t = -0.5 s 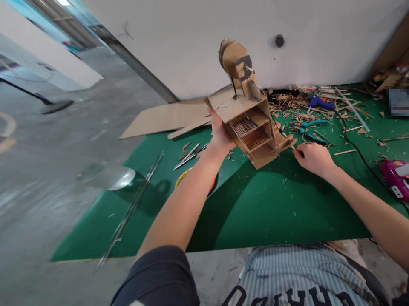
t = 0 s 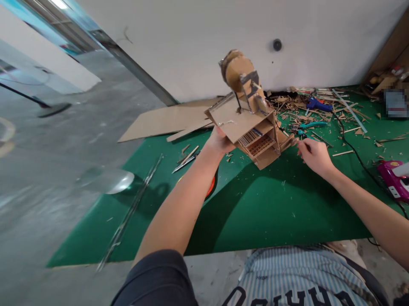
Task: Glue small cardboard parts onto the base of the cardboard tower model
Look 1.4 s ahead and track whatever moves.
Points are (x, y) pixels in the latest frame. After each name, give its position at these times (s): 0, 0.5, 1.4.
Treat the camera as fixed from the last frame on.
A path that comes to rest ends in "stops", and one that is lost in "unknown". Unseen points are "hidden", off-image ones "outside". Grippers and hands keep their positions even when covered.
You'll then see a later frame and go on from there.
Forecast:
cardboard tower model: (236, 144) (222, 181) (234, 184)

